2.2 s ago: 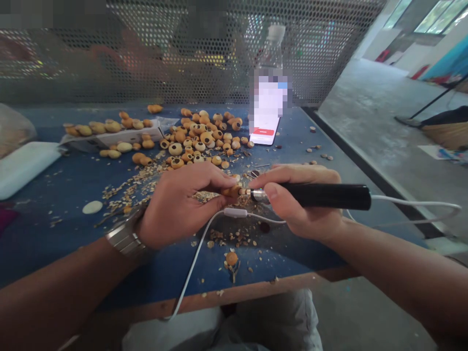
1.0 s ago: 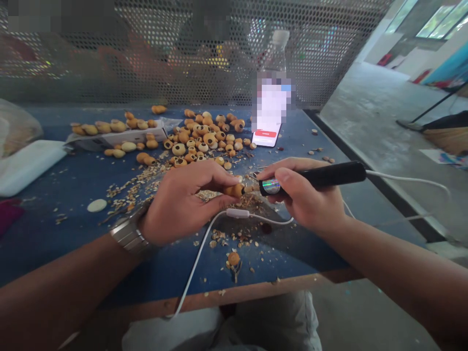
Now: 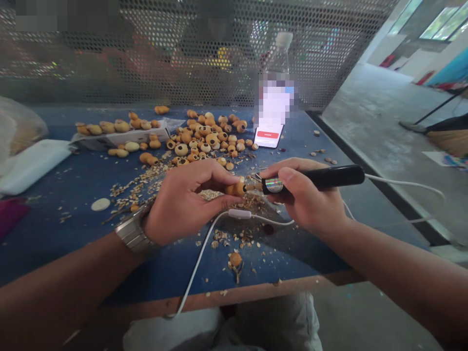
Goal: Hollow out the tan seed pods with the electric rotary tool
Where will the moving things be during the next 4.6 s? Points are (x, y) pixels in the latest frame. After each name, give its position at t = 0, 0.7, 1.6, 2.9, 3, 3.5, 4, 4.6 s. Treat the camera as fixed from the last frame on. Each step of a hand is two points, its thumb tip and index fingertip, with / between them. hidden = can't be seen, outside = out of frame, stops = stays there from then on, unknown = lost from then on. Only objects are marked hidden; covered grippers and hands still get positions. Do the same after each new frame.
black electric rotary tool: (311, 179) (316, 203) (313, 203) (312, 184) (310, 183) (314, 198) (310, 178) (309, 189)
right hand: (273, 168)/(265, 180) (265, 193)/(254, 193) (265, 193)/(253, 196) (270, 176)/(259, 184) (272, 173)/(260, 181) (265, 186)/(256, 191) (270, 169)/(262, 181) (266, 182)/(257, 192)

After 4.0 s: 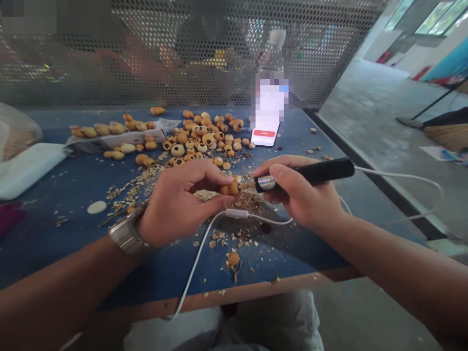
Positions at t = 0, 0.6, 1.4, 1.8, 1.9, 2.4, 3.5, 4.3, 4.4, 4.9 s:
black electric rotary tool: (303, 175) (303, 187) (307, 188) (306, 194) (306, 192) (307, 193) (308, 193) (306, 188) (305, 184) (306, 180)
right hand: (264, 168)/(257, 180) (260, 181)/(252, 191) (261, 182)/(252, 190) (257, 188)/(250, 192) (259, 187)/(250, 193) (261, 187)/(252, 192) (262, 187)/(251, 191) (263, 181)/(252, 181) (264, 177)/(253, 179) (265, 174)/(254, 181)

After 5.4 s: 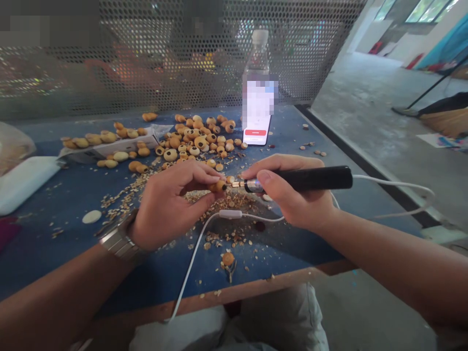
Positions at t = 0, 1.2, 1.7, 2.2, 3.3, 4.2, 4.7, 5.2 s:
black electric rotary tool: (296, 180) (328, 170) (326, 169) (327, 168) (302, 191) (289, 184) stops
tan seed pod: (219, 186) hidden (201, 169) (201, 156) (215, 176) (222, 182) stops
left hand: (220, 195)/(217, 190) (192, 181)/(208, 176) (190, 173)/(206, 164) (195, 173)/(211, 160) (218, 184)/(218, 171) (221, 190)/(227, 181) (219, 189)/(223, 177) (219, 189)/(221, 177)
right hand: (254, 175)/(242, 183) (286, 152)/(269, 160) (286, 153)/(268, 159) (286, 153)/(268, 160) (258, 182)/(247, 186) (250, 182)/(240, 186) (249, 183)/(238, 184) (250, 179)/(239, 183)

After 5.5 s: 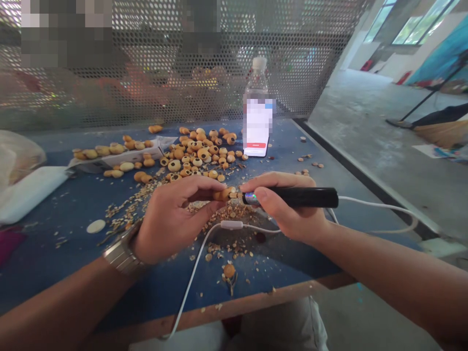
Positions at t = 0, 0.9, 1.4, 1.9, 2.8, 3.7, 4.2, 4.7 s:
black electric rotary tool: (290, 197) (289, 205) (288, 200) (288, 204) (288, 201) (292, 191) (309, 181) (311, 182)
left hand: (221, 201)/(225, 190) (222, 202)/(228, 194) (222, 200)/(224, 190) (220, 200)/(223, 189) (222, 201)/(227, 192) (219, 198)/(224, 189) (188, 177)/(204, 169) (194, 179)/(208, 171)
right hand: (253, 191)/(241, 196) (251, 198)/(241, 199) (251, 193)/(241, 194) (249, 199)/(238, 197) (250, 195)/(241, 195) (255, 185)/(245, 190) (273, 167)/(261, 174) (275, 167)/(261, 175)

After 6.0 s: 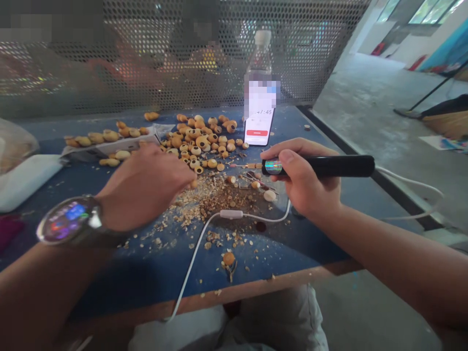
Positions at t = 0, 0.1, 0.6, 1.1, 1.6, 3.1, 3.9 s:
black electric rotary tool: (316, 167) (314, 167) (323, 183) (326, 205) (322, 169) (267, 173) (274, 175)
tan seed pod: (192, 183) (195, 182) (209, 173) (216, 179) (221, 191) (222, 192) (226, 197)
left hand: (191, 181)/(186, 192) (190, 182)/(189, 189) (213, 179)/(215, 170) (216, 184)/(217, 177) (219, 199)/(230, 193) (238, 208)/(235, 194) (240, 210)/(231, 206)
right hand: (276, 152)/(262, 161) (276, 152)/(263, 162) (279, 169)/(262, 175) (271, 196)/(256, 198) (286, 152)/(269, 155) (258, 182)/(250, 170) (243, 210)/(246, 169)

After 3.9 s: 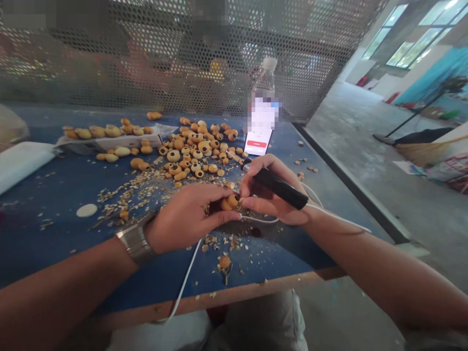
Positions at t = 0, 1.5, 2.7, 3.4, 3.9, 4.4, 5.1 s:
black electric rotary tool: (276, 185) (276, 190) (267, 206) (269, 195) (269, 199) (270, 200) (297, 173)
tan seed pod: (229, 202) (223, 205) (218, 189) (129, 138) (65, 145) (63, 150) (74, 153)
left hand: (241, 214)/(232, 210) (245, 218)/(224, 218) (234, 196)/(229, 200) (142, 146)/(143, 148) (90, 154)/(83, 145) (89, 156)/(79, 146) (186, 157)/(189, 158)
right hand: (246, 215)/(252, 177) (240, 209)/(248, 181) (235, 221)/(237, 195) (240, 204)/(239, 185) (241, 209)/(238, 190) (242, 209)/(238, 191) (295, 161)/(260, 166)

